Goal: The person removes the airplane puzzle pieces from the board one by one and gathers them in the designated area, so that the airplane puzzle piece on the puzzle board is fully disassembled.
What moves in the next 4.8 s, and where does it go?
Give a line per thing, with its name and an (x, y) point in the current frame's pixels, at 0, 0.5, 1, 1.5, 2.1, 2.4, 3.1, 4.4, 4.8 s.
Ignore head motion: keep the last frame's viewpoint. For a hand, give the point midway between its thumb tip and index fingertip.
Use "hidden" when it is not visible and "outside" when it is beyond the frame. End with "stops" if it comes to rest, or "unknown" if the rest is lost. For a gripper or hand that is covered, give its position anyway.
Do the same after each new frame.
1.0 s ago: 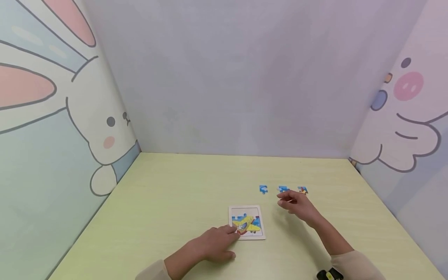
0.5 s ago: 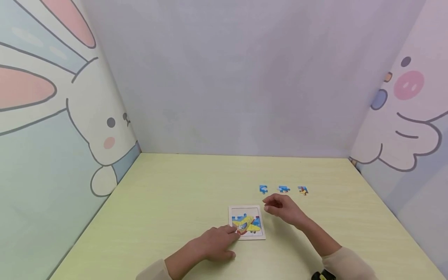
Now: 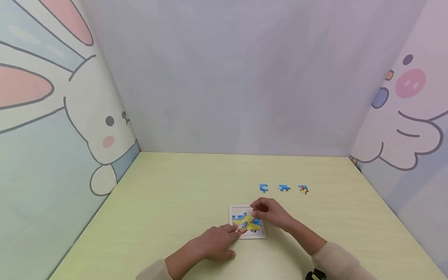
blue and yellow wing puzzle piece: (237, 220) (237, 220) (236, 220) (237, 220) (237, 220) (237, 220) (238, 219) (252, 211) (259, 208)
left hand: (239, 250) (239, 249) (239, 249) (238, 249) (237, 250) (237, 251) (238, 250) (243, 250) (247, 254)
right hand: (252, 214) (243, 221) (239, 224) (239, 224) (240, 223) (241, 222) (241, 221) (257, 213) (265, 210)

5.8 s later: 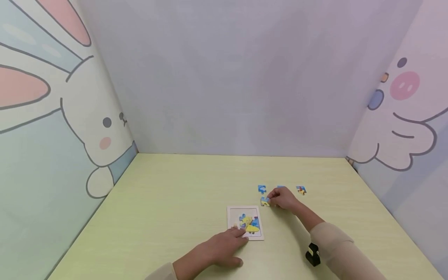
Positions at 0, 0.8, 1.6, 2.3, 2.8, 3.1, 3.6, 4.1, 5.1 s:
yellow and blue cockpit puzzle piece: (244, 221) (244, 221) (244, 221) (244, 221) (244, 221) (243, 220) (243, 220) (244, 218) (257, 213)
right hand: (270, 203) (270, 202) (267, 203) (253, 216) (245, 221) (244, 222) (244, 221) (246, 219) (260, 212)

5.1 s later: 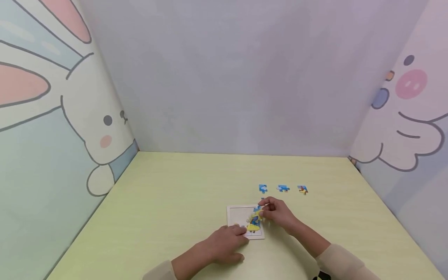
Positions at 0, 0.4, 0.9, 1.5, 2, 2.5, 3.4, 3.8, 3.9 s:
yellow and blue cockpit puzzle piece: (258, 212) (265, 212) (275, 208) (284, 202) stops
right hand: (260, 212) (268, 210) (278, 206) (289, 199) (291, 200) (290, 201) (290, 202) (282, 205) (281, 207)

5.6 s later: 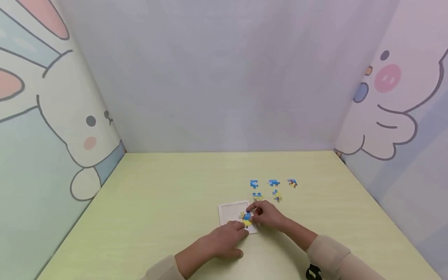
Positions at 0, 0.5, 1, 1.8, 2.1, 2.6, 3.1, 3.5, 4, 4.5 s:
blue and yellow fuselage puzzle piece: (246, 216) (247, 216) (246, 216) (247, 217) (246, 215) (247, 216) (252, 214) (266, 209) (280, 200) (292, 198)
right hand: (250, 219) (250, 218) (251, 216) (250, 216) (250, 214) (251, 214) (256, 213) (271, 209) (286, 201) (298, 196)

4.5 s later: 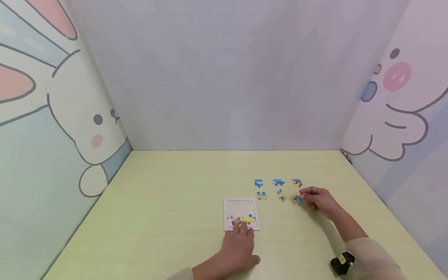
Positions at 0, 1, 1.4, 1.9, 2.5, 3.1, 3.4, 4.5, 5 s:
right hand: (303, 196) (308, 195) (309, 196) (300, 194) (284, 195) (266, 198) (254, 200) (231, 217) (232, 223)

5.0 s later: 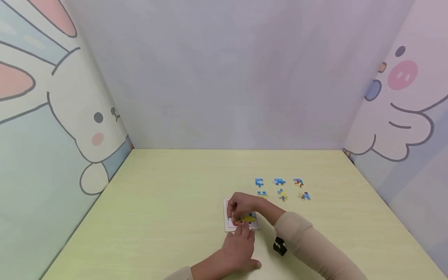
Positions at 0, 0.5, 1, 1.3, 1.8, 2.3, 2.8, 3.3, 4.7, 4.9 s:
white and red propeller puzzle piece: (232, 222) (232, 222) (233, 221) (231, 216) (231, 214) (235, 211) (249, 210) (261, 212) (267, 214) (267, 214)
right hand: (231, 222) (232, 220) (232, 219) (233, 213) (231, 212) (234, 209) (251, 207) (264, 209) (269, 210) (269, 208)

